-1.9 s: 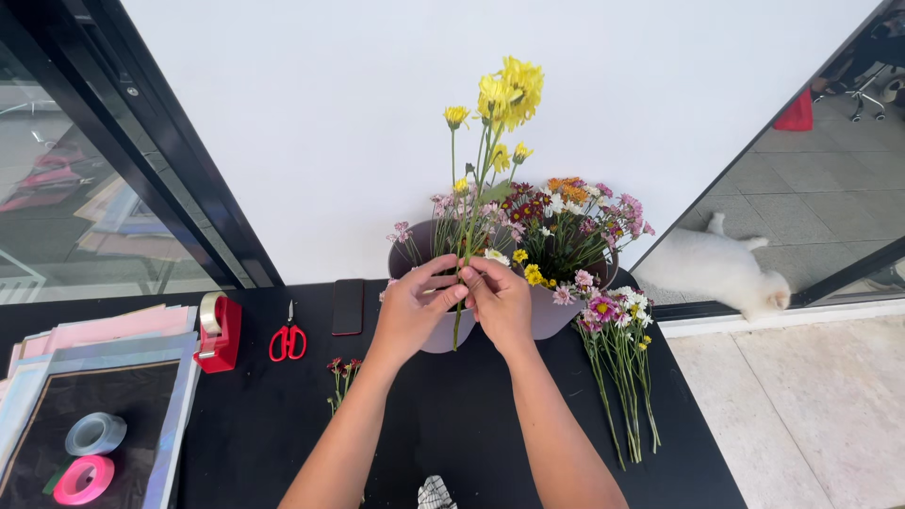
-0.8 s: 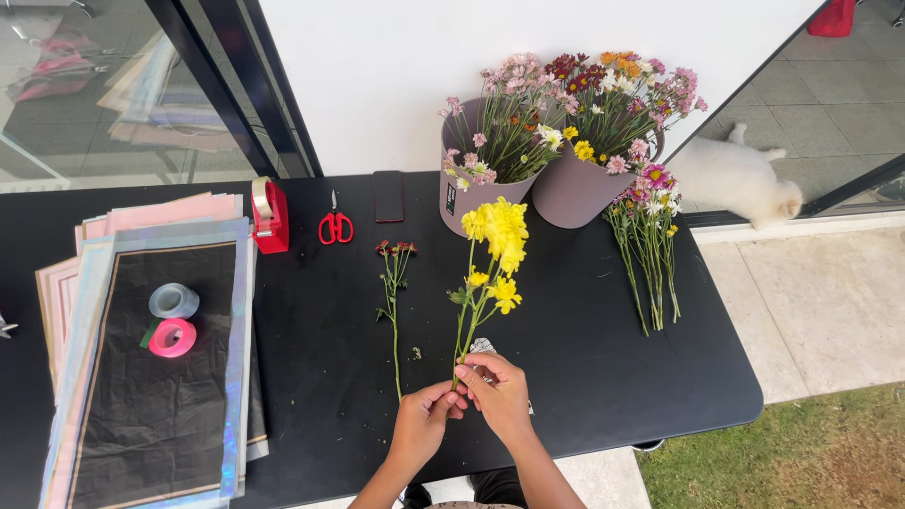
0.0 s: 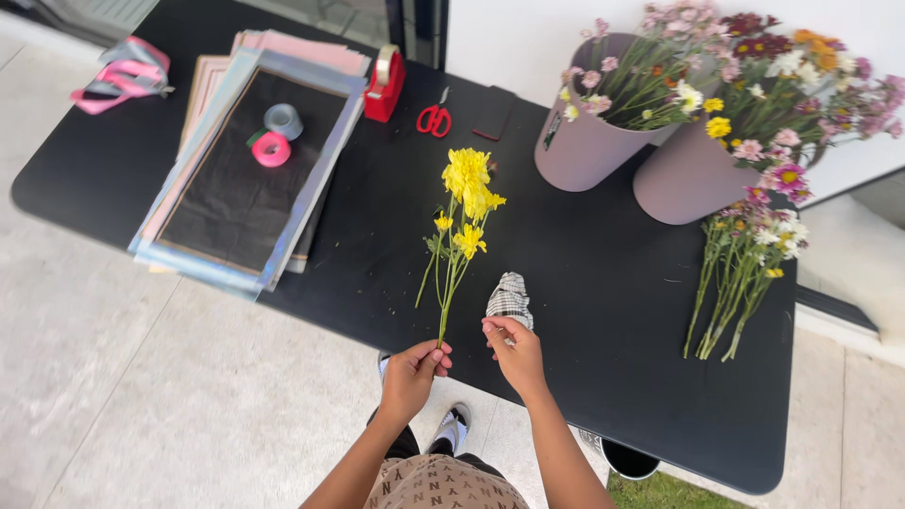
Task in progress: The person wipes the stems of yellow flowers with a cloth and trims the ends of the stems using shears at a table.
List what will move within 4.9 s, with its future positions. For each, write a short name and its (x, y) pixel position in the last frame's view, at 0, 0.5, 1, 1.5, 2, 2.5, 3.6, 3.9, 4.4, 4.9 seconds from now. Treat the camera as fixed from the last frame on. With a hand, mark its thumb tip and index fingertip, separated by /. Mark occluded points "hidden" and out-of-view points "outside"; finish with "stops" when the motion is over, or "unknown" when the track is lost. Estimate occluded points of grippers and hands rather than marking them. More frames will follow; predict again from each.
yellow chrysanthemum stem: (455, 240) (297, 290) (130, 381) (76, 406) (67, 415) (69, 410) (216, 306) (323, 259) (408, 211) (458, 174)
left hand: (439, 350)/(451, 353) (365, 381)/(371, 368) (221, 405)/(225, 390) (168, 422)/(165, 414) (155, 437)/(150, 430) (156, 433)/(151, 426) (267, 360)/(261, 349) (368, 310)/(363, 301) (436, 264)/(433, 257) (480, 238)/(477, 230)
right hand: (487, 325)/(482, 322) (343, 367)/(342, 360) (245, 409)/(246, 409) (238, 441)/(232, 393) (218, 467)/(223, 402) (219, 484)/(215, 396) (486, 319)/(497, 303) (491, 314)/(515, 280) (513, 308)/(520, 281) (477, 282)/(501, 233)

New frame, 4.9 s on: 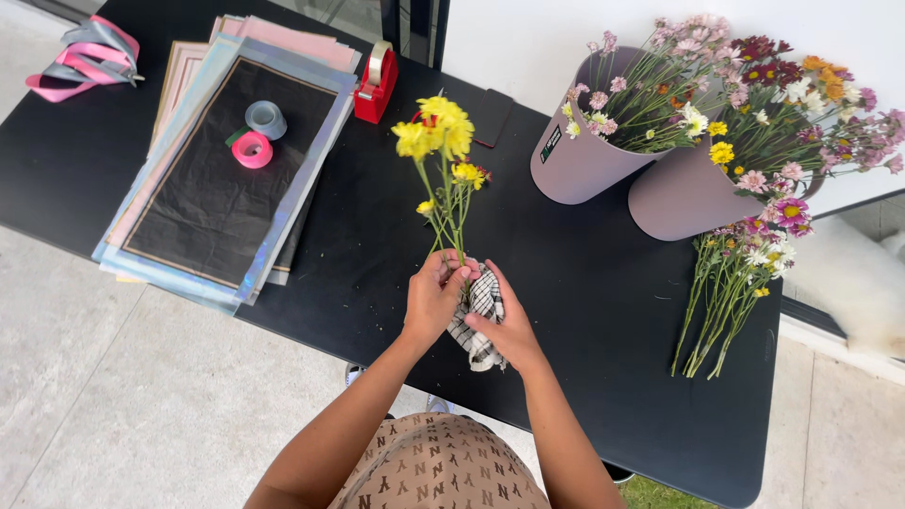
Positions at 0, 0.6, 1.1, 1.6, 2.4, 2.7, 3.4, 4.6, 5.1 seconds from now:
yellow chrysanthemum stem: (445, 198) (432, 156) (438, 140) (438, 138) (432, 172) (422, 165) (422, 173) (430, 179) (463, 207)
black and white checkered cloth: (481, 318) (441, 285) (415, 299) (419, 318) (458, 355) (504, 323) (440, 314) (475, 328) (458, 315)
left hand: (467, 267)/(464, 257) (447, 242)/(453, 239) (427, 228)/(438, 226) (436, 227)/(446, 225) (441, 228)/(447, 218) (449, 240)/(448, 230) (438, 243)/(439, 237) (434, 246)/(443, 243) (470, 284)/(477, 274)
right hand: (463, 314)/(489, 261) (424, 272)/(446, 248) (402, 276)/(429, 256) (409, 292)/(444, 277) (475, 327)/(474, 310) (522, 305)/(539, 278) (431, 303)/(457, 285) (503, 309)/(508, 298) (457, 298)/(470, 272)

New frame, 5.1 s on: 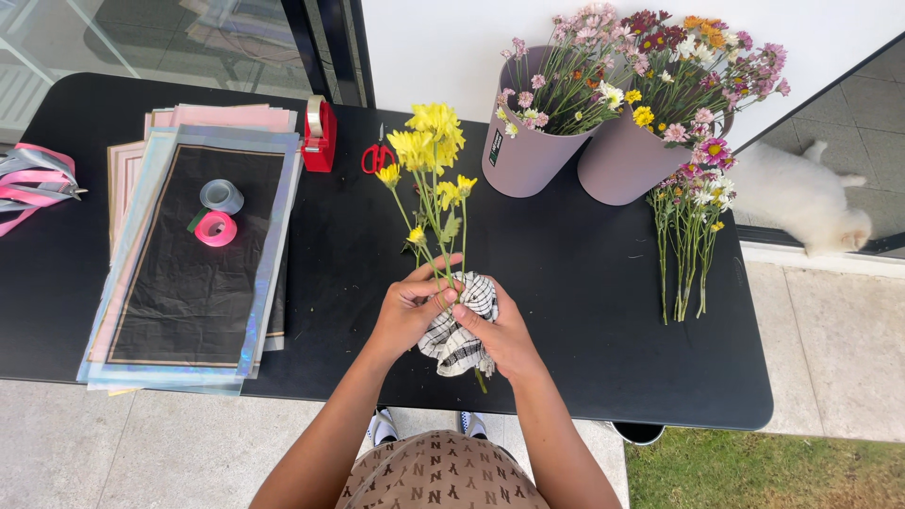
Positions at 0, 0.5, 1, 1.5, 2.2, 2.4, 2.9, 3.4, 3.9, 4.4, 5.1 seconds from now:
yellow chrysanthemum stem: (437, 226) (512, 201) (494, 200) (479, 179) (519, 176) (502, 162) (485, 137) (422, 140) (400, 135) (375, 125) (402, 131)
black and white checkered cloth: (461, 325) (474, 294) (457, 291) (435, 301) (436, 293) (426, 298) (429, 306) (410, 328) (406, 320) (413, 320) (438, 311)
left hand: (463, 294)/(467, 282) (468, 344)/(468, 334) (457, 350)/(457, 363) (426, 347)/(440, 354) (432, 330)/(438, 350) (420, 332)/(426, 351) (390, 280)/(386, 263) (429, 230)/(441, 222) (418, 209)/(426, 203) (401, 187)/(409, 182) (435, 207)/(445, 205)
right hand: (454, 310)/(459, 283) (472, 281)/(497, 255) (460, 278)/(475, 257) (440, 285)/(447, 270) (440, 284)/(448, 259) (425, 293)/(436, 263) (431, 290)/(435, 271) (404, 309)/(408, 289) (404, 301)/(414, 283) (410, 307)/(421, 289) (455, 275)/(442, 255)

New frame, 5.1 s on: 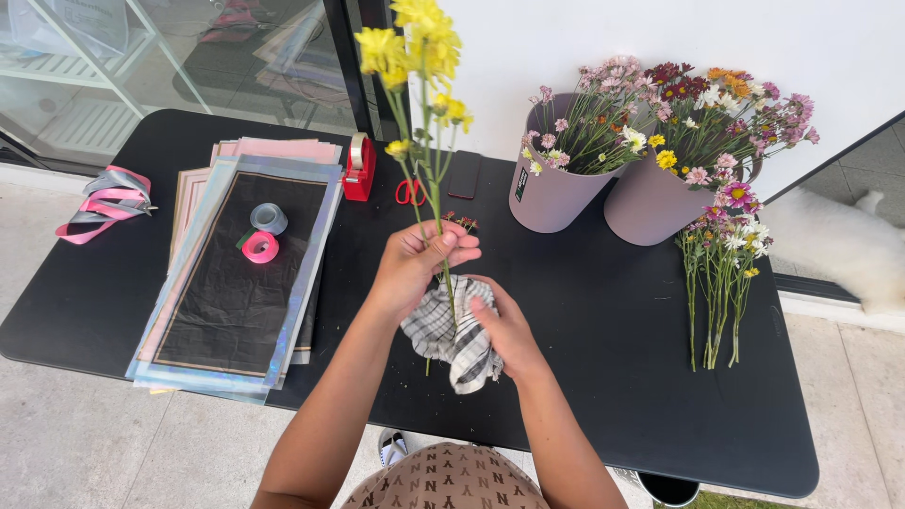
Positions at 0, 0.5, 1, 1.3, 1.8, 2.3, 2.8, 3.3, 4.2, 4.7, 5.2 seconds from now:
yellow chrysanthemum stem: (428, 163) (430, 165) (406, 171) (396, 169) (415, 167) (413, 167) (428, 161) (416, 161) (377, 164) (403, 168) (418, 168)
black and white checkered cloth: (452, 331) (455, 359) (458, 368) (457, 350) (459, 311) (450, 314) (457, 311) (444, 334) (452, 353) (446, 344) (447, 372)
left hand: (454, 231)/(464, 230) (455, 244)/(465, 243) (435, 231)/(445, 229) (427, 224)/(436, 220) (455, 233)/(461, 227) (448, 236)/(455, 230) (451, 251)/(451, 235) (437, 233)/(441, 226) (399, 215)/(410, 209) (420, 224)/(435, 224) (428, 238)/(441, 244)
right hand: (470, 297)/(460, 277) (453, 324)/(455, 313) (452, 344)/(453, 318) (453, 332)/(465, 309) (446, 298)/(469, 248) (441, 297)/(457, 270) (456, 290)/(465, 272) (445, 309)/(450, 289) (453, 325)/(454, 311) (460, 297)/(441, 278) (442, 337)/(432, 318)

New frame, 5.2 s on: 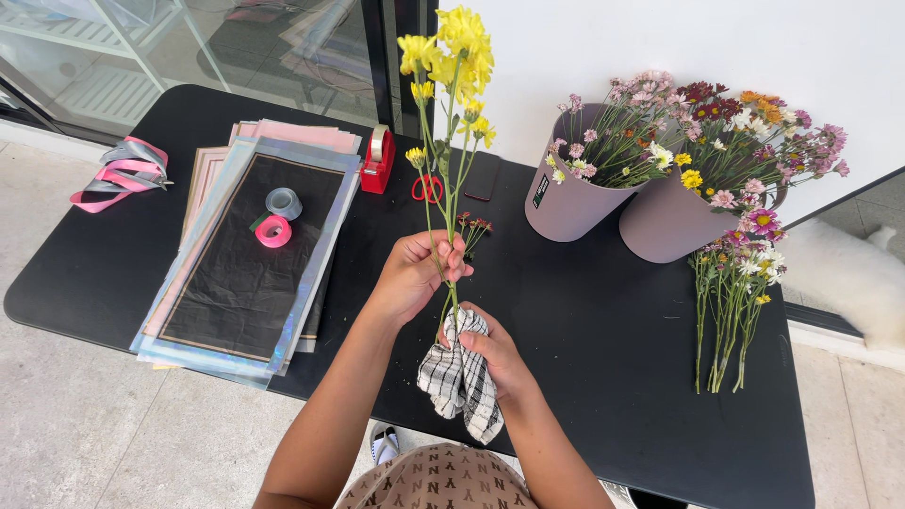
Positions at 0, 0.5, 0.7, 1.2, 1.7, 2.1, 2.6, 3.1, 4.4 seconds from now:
yellow chrysanthemum stem: (448, 167) (464, 162) (458, 162) (440, 144) (524, 165) (537, 169) (542, 163) (519, 146) (524, 143)
black and white checkered cloth: (460, 375) (464, 367) (459, 367) (465, 357) (474, 310) (481, 297) (477, 293) (464, 307) (457, 312)
left hand: (453, 239)/(465, 246) (446, 267)/(483, 271) (466, 278)/(480, 276) (431, 263)/(449, 266) (467, 300)/(480, 304) (470, 318)/(477, 338) (467, 313)/(475, 333) (456, 308)/(466, 296) (442, 318)/(453, 298)
right hand: (458, 339)/(448, 319) (462, 328)/(461, 313) (458, 326)/(457, 305) (467, 326)/(470, 302) (476, 271)/(474, 259) (482, 254)/(487, 258) (498, 243)/(494, 240) (473, 272)/(467, 266) (458, 278)/(456, 278)

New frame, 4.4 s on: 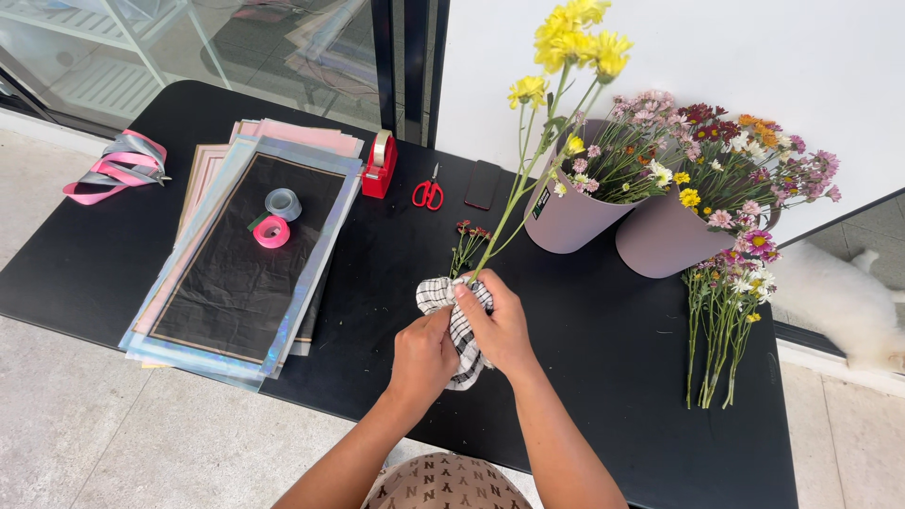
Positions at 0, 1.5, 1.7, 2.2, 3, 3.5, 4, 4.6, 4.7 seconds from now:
yellow chrysanthemum stem: (530, 158) (448, 148) (429, 145) (429, 149) (545, 214) (537, 224) (473, 183) (496, 215) (499, 215)
black and white checkered cloth: (458, 324) (468, 340) (457, 349) (449, 365) (495, 307) (477, 315) (488, 318) (471, 318) (471, 317)
left hand: (441, 329)/(453, 309) (461, 276)/(463, 271) (447, 264)/(463, 264) (443, 260)/(461, 270) (466, 306)/(476, 301) (456, 319)/(466, 313) (437, 307)/(458, 318) (458, 328)/(470, 345) (456, 329)/(469, 345)
right hand: (461, 289)/(458, 289) (444, 303)/(450, 299) (438, 314)/(446, 308) (438, 326)/(443, 327) (506, 262)/(515, 257) (493, 274)/(486, 278) (509, 275)/(508, 268) (491, 269)/(484, 266) (488, 269)/(481, 266)

